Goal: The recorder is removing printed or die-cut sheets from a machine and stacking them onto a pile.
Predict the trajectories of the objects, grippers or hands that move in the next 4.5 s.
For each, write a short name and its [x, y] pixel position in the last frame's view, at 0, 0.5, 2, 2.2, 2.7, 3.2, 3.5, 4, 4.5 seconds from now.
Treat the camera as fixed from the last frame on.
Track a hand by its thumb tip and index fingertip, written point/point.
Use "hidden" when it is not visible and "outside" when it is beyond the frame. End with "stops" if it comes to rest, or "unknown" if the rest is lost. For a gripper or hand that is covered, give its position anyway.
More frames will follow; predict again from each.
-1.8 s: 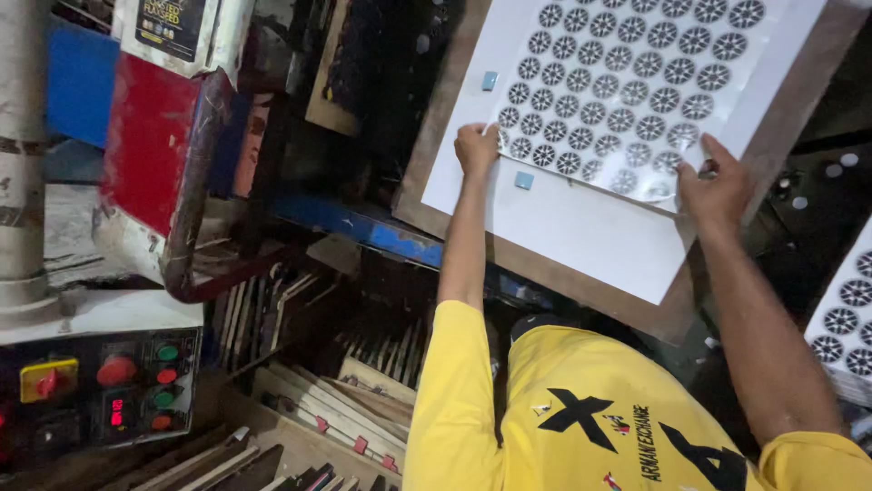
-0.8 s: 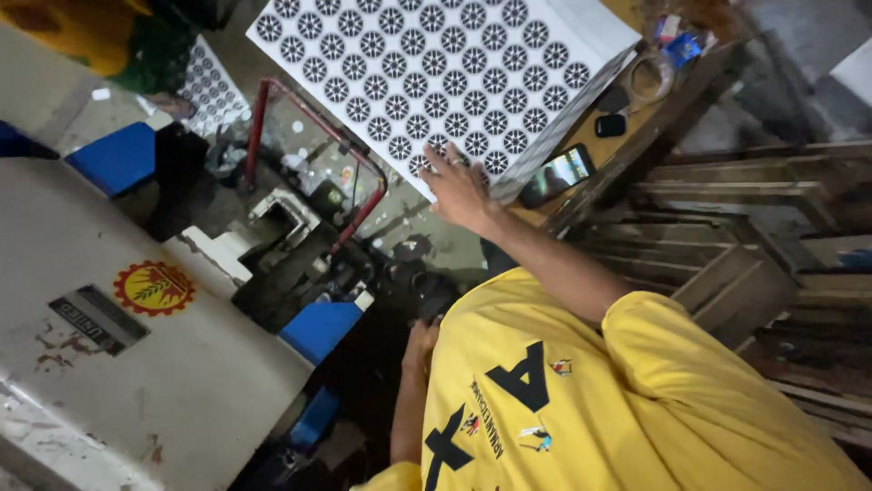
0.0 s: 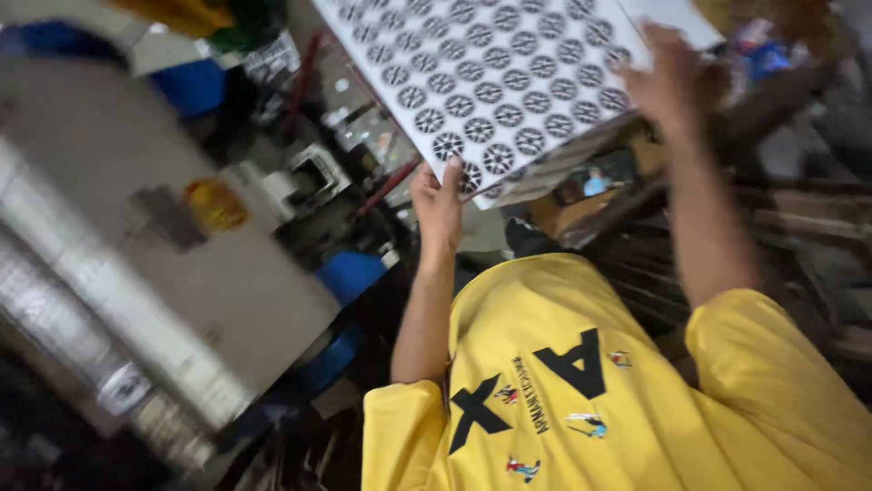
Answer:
wheel-pattern printed sheet: [484, 68] [256, 190] hidden hidden [125, 286] hidden hidden hidden hidden
wheel-pattern printed sheet: hidden [475, 127] [497, 44] [494, 41] [302, 160] [224, 197] [215, 216] hidden hidden
wheel-pattern printed sheet: hidden hidden hidden hidden [503, 65] [503, 65] [503, 65] [503, 65] [486, 47]
left hand: [458, 165]/[462, 159] [276, 265]/[292, 268] [458, 169]/[468, 169] [459, 156]/[458, 144] [301, 267]/[315, 260] [247, 262]/[253, 269] [240, 310]/[233, 313] [431, 238]/[430, 229] [445, 166]/[465, 176]
right hand: [621, 69]/[643, 20] [366, 145]/[354, 123] [483, 148]/[483, 111] [594, 84]/[619, 36] [457, 109]/[441, 92] [334, 179]/[319, 159] [359, 189]/[342, 179] [477, 176]/[478, 125] [470, 155]/[475, 144]

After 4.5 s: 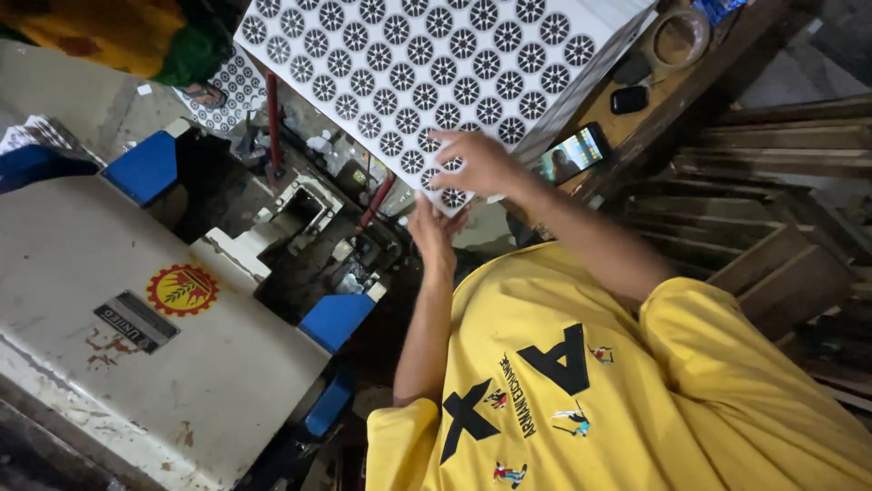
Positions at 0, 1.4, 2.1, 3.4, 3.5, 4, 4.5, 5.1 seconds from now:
wheel-pattern printed sheet: [429, 68] [233, 256] hidden hidden hidden hidden hidden hidden
wheel-pattern printed sheet: hidden [446, 92] [446, 92] [207, 274] [202, 284] [109, 395] stops
wheel-pattern printed sheet: hidden hidden hidden [428, 160] [428, 160] [428, 160] [428, 160] [432, 64]
left hand: [418, 195]/[441, 198] [257, 352]/[254, 355] [428, 243]/[427, 234] [274, 301]/[287, 300] [272, 299]/[281, 300] [257, 358]/[245, 358] [429, 248]/[431, 243] [435, 180]/[443, 176]
right hand: [436, 183]/[440, 169] [312, 240]/[299, 234] [447, 191]/[444, 169] [334, 185]/[318, 167] [314, 209]/[295, 189] [340, 220]/[320, 210] [455, 189]/[443, 137] [556, 46]/outside

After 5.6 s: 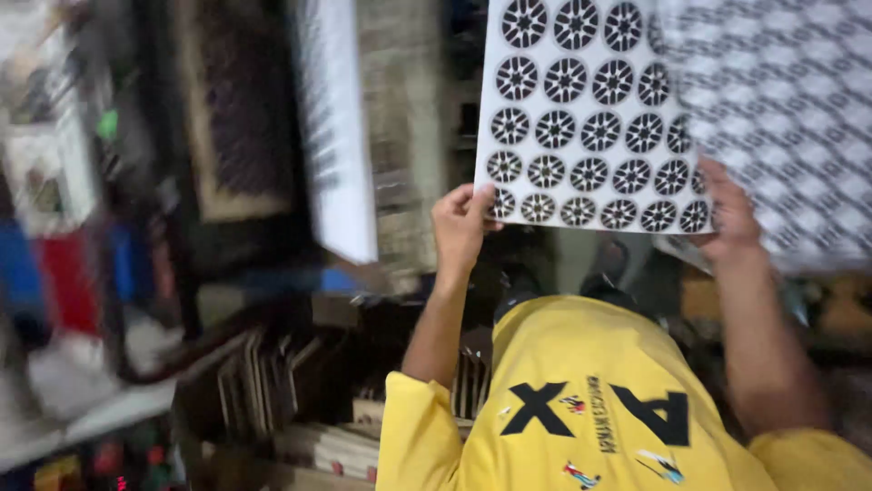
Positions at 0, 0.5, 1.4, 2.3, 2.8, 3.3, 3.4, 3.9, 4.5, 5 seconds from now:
wheel-pattern printed sheet: [593, 116] [457, 101] hidden hidden hidden hidden hidden hidden hidden hidden
wheel-pattern printed sheet: [779, 123] [779, 123] [779, 123] [691, 115] [458, 81] [386, 93] [335, 99] stops
wheel-pattern printed sheet: hidden hidden hidden [783, 160] [783, 160] [783, 160] [783, 160] [783, 160] [683, 130] [545, 104]
left hand: [491, 186]/[498, 190] [391, 163]/[391, 168] [596, 245]/[599, 237] [585, 180]/[589, 174] [402, 160]/[407, 168] [352, 190]/[355, 198] [346, 200]/[342, 194] [601, 227]/[605, 228] [667, 197]/[670, 186] [449, 196]/[462, 199]
right hand: [700, 175]/[685, 150] [533, 142]/[537, 118] [641, 215]/[657, 184] [764, 212]/[768, 175] [553, 119]/[554, 90] [553, 152]/[546, 131] [605, 160]/[606, 140] [648, 214]/[679, 180] [847, 228]/outside [673, 154]/[661, 129]

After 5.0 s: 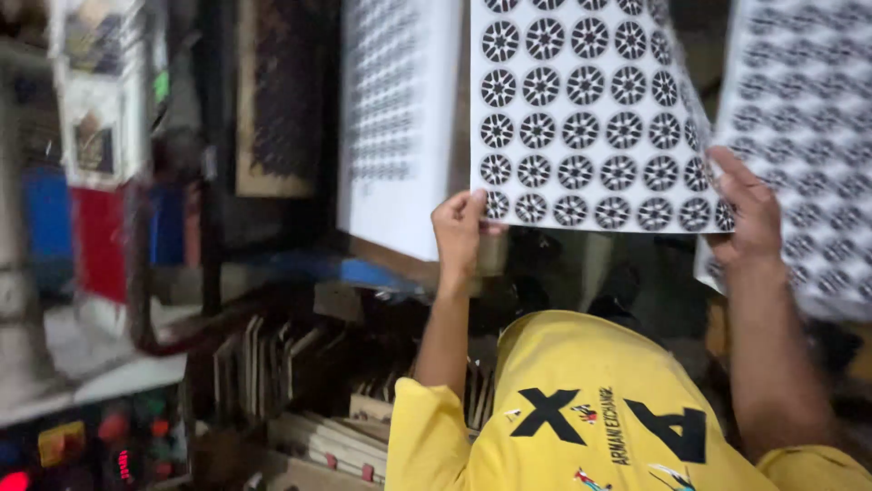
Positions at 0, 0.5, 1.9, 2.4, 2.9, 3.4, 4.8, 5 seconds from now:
wheel-pattern printed sheet: [586, 116] [520, 103] hidden [381, 92] hidden hidden hidden hidden
wheel-pattern printed sheet: [804, 143] [804, 143] outside [647, 125] [470, 89] [396, 43] stops
wheel-pattern printed sheet: hidden hidden hidden [784, 198] [784, 198] [784, 198] [669, 123] [589, 92]
left hand: [483, 193]/[495, 198] [405, 156]/[402, 161] [704, 214]/[705, 210] [514, 192]/[521, 196] [420, 146]/[418, 150] [414, 188]/[424, 190] [582, 188]/[582, 186] [483, 168]/[494, 174]
right hand: [716, 181]/[706, 154] [575, 156]/[579, 132] [860, 265]/outside [736, 196]/[726, 171] [575, 142]/[581, 121] [673, 190]/[675, 169] [761, 215]/[752, 180] [715, 165]/[709, 135]

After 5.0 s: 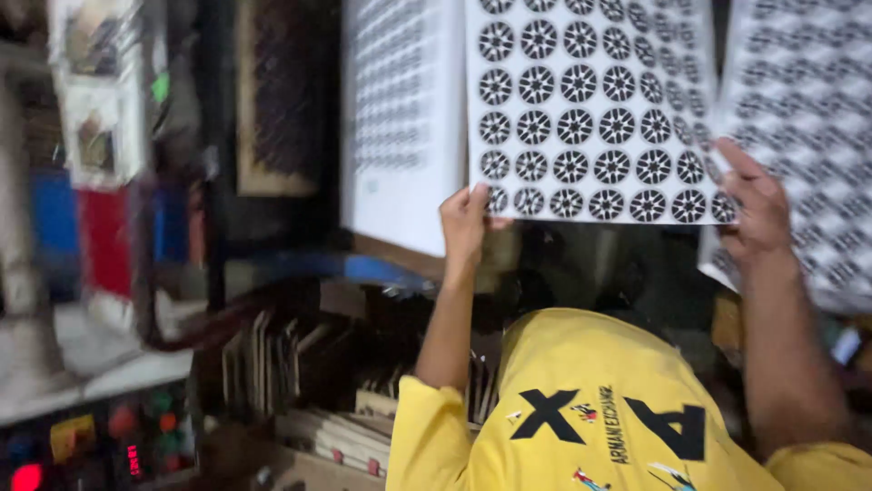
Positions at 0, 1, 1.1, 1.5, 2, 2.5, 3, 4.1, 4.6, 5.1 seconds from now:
wheel-pattern printed sheet: [593, 109] hidden hidden hidden hidden [410, 83] hidden hidden hidden hidden
wheel-pattern printed sheet: [804, 136] [804, 136] [804, 136] [804, 136] [826, 148] [588, 97] [501, 86] hidden hidden hidden
wheel-pattern printed sheet: hidden hidden hidden hidden hidden [787, 127] [787, 127] [847, 141] [770, 122] [546, 75]
left hand: [486, 185]/[498, 190] [416, 217]/[411, 197] [507, 225]/[500, 200] [647, 243]/[648, 240] [727, 187]/[733, 170] [466, 170]/[480, 178] [419, 153]/[416, 162] [645, 205]/[647, 229] [663, 184]/[667, 159] [454, 153]/[459, 161]
right hand: [722, 179]/[716, 147] [671, 215]/[717, 175] [668, 229]/[719, 187] [677, 229]/[684, 192] outside [713, 151]/[711, 125] [575, 136]/[571, 120] [679, 221]/[697, 201] [825, 239]/[831, 209] [653, 127]/[660, 99]

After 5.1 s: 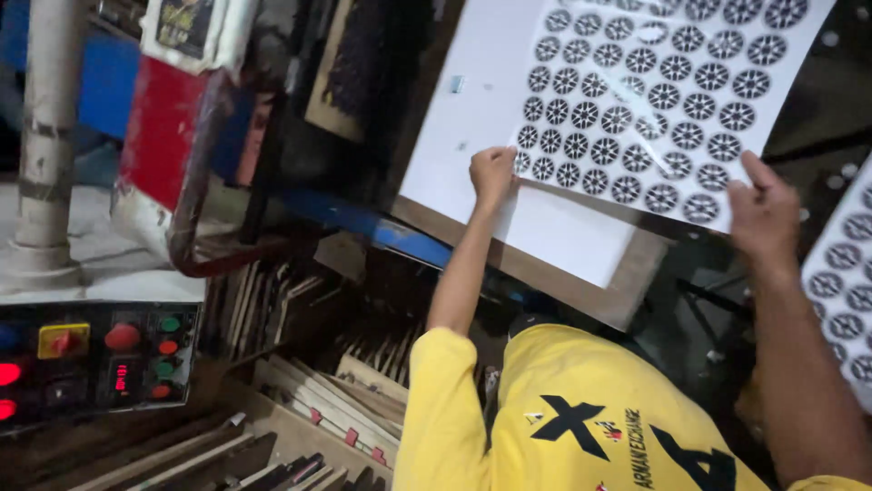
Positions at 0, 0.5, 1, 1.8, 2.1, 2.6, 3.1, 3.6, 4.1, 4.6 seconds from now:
wheel-pattern printed sheet: [647, 98] [556, 90] hidden hidden hidden hidden hidden hidden hidden hidden
wheel-pattern printed sheet: [842, 280] [842, 280] [842, 280] [774, 202] [754, 216] [624, 96] [519, 53] hidden hidden hidden
wheel-pattern printed sheet: hidden hidden hidden hidden [858, 311] [858, 311] [858, 311] [858, 311] outside [752, 192]
left hand: [513, 148]/[514, 157] [432, 142]/[428, 145] [644, 278]/[649, 271] [730, 272]/[734, 268] [704, 239]/[708, 233] [498, 133]/[494, 137] [424, 132]/[425, 125] [677, 289]/[678, 282] [753, 265]/[747, 267] [633, 213]/[632, 219]
right hand: [735, 183]/[749, 157] [645, 195]/[655, 168] [711, 292]/[766, 263] [790, 303]/[865, 282] outside [679, 161]/[695, 134] [709, 213]/[716, 194] [709, 278]/[752, 251] [831, 316]/outside [820, 292]/[824, 248]

